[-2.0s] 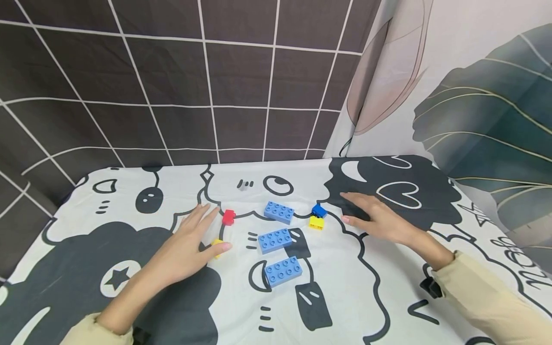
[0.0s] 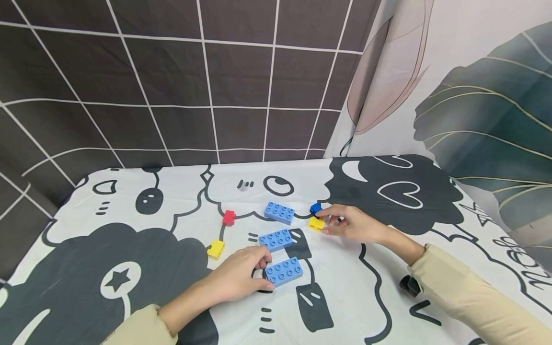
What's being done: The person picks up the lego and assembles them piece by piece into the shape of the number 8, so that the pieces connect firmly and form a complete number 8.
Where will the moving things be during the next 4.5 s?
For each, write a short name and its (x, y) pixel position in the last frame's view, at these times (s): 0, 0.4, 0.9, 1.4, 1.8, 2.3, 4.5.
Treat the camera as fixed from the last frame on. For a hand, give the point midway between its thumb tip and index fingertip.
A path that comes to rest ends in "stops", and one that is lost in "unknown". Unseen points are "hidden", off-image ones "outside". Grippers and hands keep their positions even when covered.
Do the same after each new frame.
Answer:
small yellow brick: (317, 223) (316, 226) (316, 226) (317, 228) (318, 231) (316, 240) (297, 262)
right hand: (325, 226) (325, 227) (322, 228) (323, 232) (325, 235) (320, 244) (297, 268)

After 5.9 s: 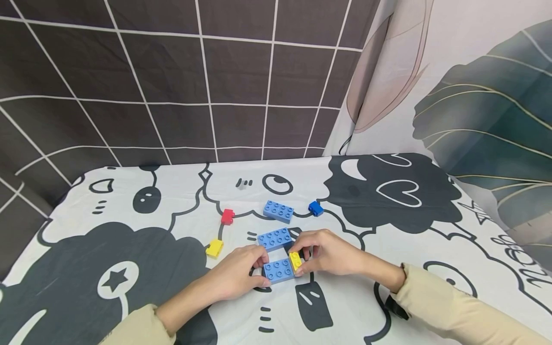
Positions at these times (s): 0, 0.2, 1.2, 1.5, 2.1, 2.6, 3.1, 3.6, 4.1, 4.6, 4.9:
small yellow brick: (214, 248) (214, 248) (214, 248) (215, 248) (215, 248) (215, 249) (219, 249) (234, 253) (251, 260) (262, 266) (264, 267)
left hand: (273, 277) (273, 277) (236, 246) (223, 248) (217, 251) (215, 253) (220, 251) (239, 255) (256, 263) (268, 269) (271, 269)

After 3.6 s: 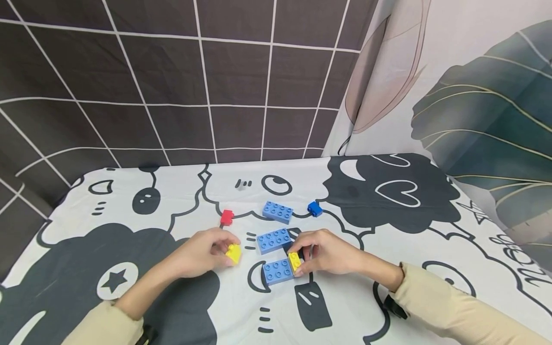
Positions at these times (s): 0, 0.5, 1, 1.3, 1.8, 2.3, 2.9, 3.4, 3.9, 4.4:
small yellow brick: (234, 254) (250, 260) (261, 266) (263, 267) (266, 267) stops
left hand: (238, 256) (255, 264) (267, 269) (270, 269) (274, 272) stops

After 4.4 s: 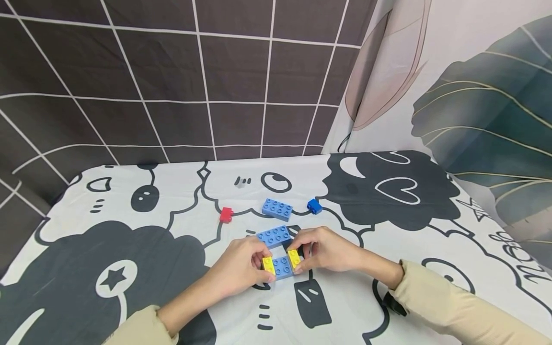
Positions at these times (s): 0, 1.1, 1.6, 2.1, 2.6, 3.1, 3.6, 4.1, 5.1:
right hand: (295, 265) (294, 266) (295, 267) (295, 267) (295, 265) (298, 249) (297, 240) (290, 236) (286, 238)

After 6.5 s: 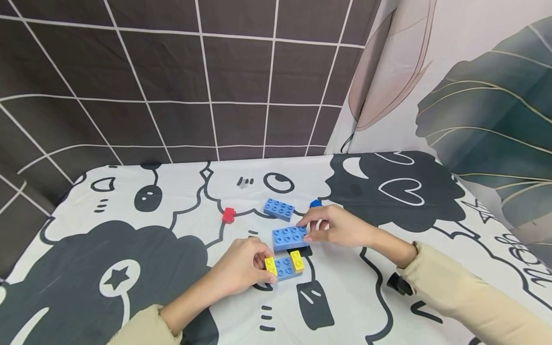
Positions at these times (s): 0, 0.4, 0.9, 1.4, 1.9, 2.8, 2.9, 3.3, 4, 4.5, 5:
small yellow brick: (271, 266) (270, 266) (269, 266) (268, 267) (269, 270) (273, 278) stops
light blue 2x4 brick: (290, 238) (292, 246) (288, 257) (286, 259) stops
left hand: (278, 274) (278, 274) (277, 275) (277, 274) (277, 274) (277, 262) (277, 263) stops
right hand: (305, 236) (307, 242) (303, 254) (301, 256) stops

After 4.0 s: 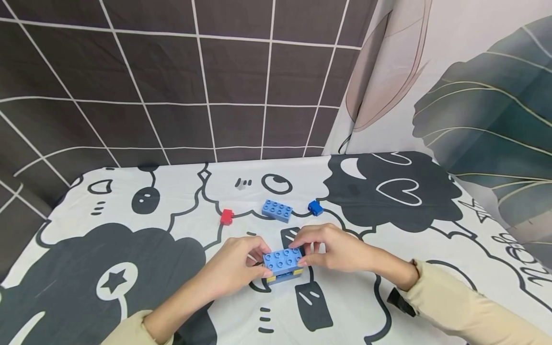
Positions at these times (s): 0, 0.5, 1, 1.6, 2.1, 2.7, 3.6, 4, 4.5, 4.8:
right hand: (298, 260) (298, 260) (298, 259) (298, 260) (301, 256) (315, 223) (316, 211) stops

